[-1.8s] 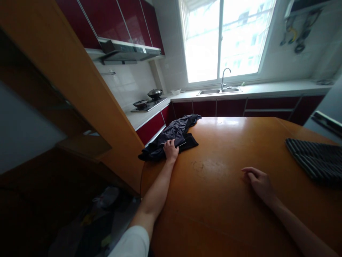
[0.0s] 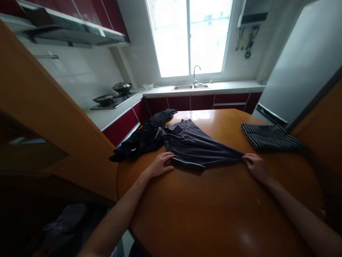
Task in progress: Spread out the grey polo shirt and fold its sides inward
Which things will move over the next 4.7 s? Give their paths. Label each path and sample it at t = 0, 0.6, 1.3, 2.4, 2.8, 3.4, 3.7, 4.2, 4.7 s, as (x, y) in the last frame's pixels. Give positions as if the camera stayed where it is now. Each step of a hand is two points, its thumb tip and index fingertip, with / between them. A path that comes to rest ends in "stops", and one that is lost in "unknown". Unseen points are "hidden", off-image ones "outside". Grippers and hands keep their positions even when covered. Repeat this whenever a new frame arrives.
grey polo shirt: (197, 148) (223, 152) (187, 155) (192, 186) (192, 182) (187, 182) (190, 174) (191, 176) (190, 172)
left hand: (174, 167)/(175, 155) (204, 170)/(209, 163) (155, 143)/(156, 142) (208, 160)/(208, 152) (199, 141)/(199, 144) (175, 142)/(174, 145) (194, 143)/(191, 131) (191, 128)/(193, 129) (184, 119)/(186, 123)
right hand: (244, 159)/(241, 159) (272, 133)/(269, 135) (191, 173)/(184, 175) (201, 213)/(194, 215) (209, 166)/(209, 168) (199, 143)/(199, 141) (207, 123)/(207, 122) (207, 135)/(208, 128) (206, 124)/(209, 132)

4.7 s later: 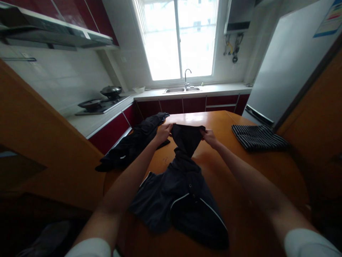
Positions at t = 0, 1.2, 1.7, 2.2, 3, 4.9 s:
grey polo shirt: (183, 178) (195, 167) (199, 157) (202, 156) (192, 164) (185, 152)
left hand: (175, 124)/(177, 127) (184, 109)/(186, 110) (185, 135)/(185, 133) (168, 159)/(170, 157) (161, 180)/(163, 173) (167, 158)/(172, 155)
right hand: (197, 128)/(200, 135) (191, 127)/(192, 128) unknown

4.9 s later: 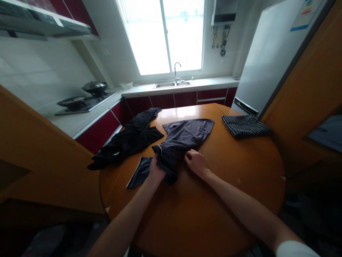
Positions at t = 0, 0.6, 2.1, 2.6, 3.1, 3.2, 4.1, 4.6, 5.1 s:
grey polo shirt: (179, 143) (179, 142) (197, 155) (201, 158) (198, 159) (196, 159) (200, 151) (194, 156) (196, 155)
left hand: (162, 150)/(166, 147) (161, 151)/(166, 145) (149, 175)/(150, 169) (159, 142)/(158, 141) (166, 130)/(165, 130) (165, 127)/(164, 127) (159, 177)/(164, 167) (149, 185)/(154, 176) (187, 196)/(194, 192)
right hand: (185, 155)/(185, 157) (189, 150)/(186, 150) (256, 151)/(256, 148) (234, 158)/(231, 154) (224, 167)/(220, 161) (223, 166)/(219, 160) (256, 158)/(256, 155) (253, 163)/(252, 156) (232, 210)/(219, 203)

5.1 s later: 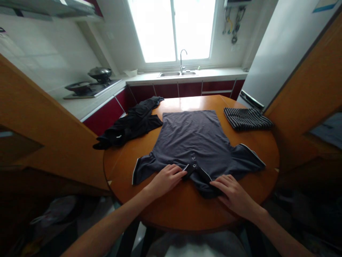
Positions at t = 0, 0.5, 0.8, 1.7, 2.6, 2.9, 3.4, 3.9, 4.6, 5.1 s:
left hand: (181, 178)/(188, 175) (185, 192)/(190, 173) (186, 192)/(192, 176) (179, 186)/(188, 178) (179, 198)/(185, 195) (147, 171)/(140, 162) (131, 153)/(130, 152) (155, 190)/(160, 183) (163, 189)/(164, 193) (171, 201)/(174, 194)
right hand: (221, 194)/(210, 186) (220, 189)/(212, 187) (224, 187)/(216, 184) (227, 193)/(215, 191) (220, 185)/(212, 184) (220, 185)/(213, 184) (219, 184)/(214, 184) (234, 187)/(230, 185) (234, 189)/(234, 192) (225, 186)/(220, 184)

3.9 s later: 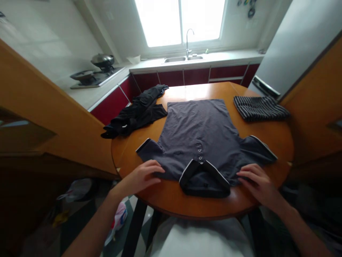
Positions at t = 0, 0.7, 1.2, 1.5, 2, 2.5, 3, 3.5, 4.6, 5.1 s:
grey polo shirt: (199, 136) (199, 137) (201, 138) (201, 138) (201, 138) (202, 139) (201, 139) (198, 138) (196, 139) (194, 141)
left hand: (161, 178)/(166, 172) (169, 177)/(170, 181) (176, 189)/(180, 183) (180, 187)/(183, 186) (172, 186)/(174, 187) (169, 187)/(171, 185) (169, 185)/(170, 187) (205, 189)/(212, 187) (226, 197)/(233, 197) (202, 169)/(206, 171)
right hand: (241, 179)/(237, 177) (241, 181)/(241, 184) (232, 177)/(227, 176) (234, 188)/(231, 189) (206, 194)/(205, 193) (191, 196)/(191, 192) (190, 200)/(181, 185) (246, 175)/(241, 172) (251, 160)/(250, 150) (261, 146)/(264, 147)

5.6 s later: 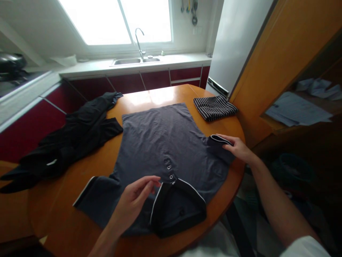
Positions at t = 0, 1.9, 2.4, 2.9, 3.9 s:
grey polo shirt: (163, 153) (168, 158) (168, 155) (168, 154) (168, 151)
right hand: (222, 145)/(215, 137) (181, 123)/(181, 121) (183, 106)/(184, 104) unknown

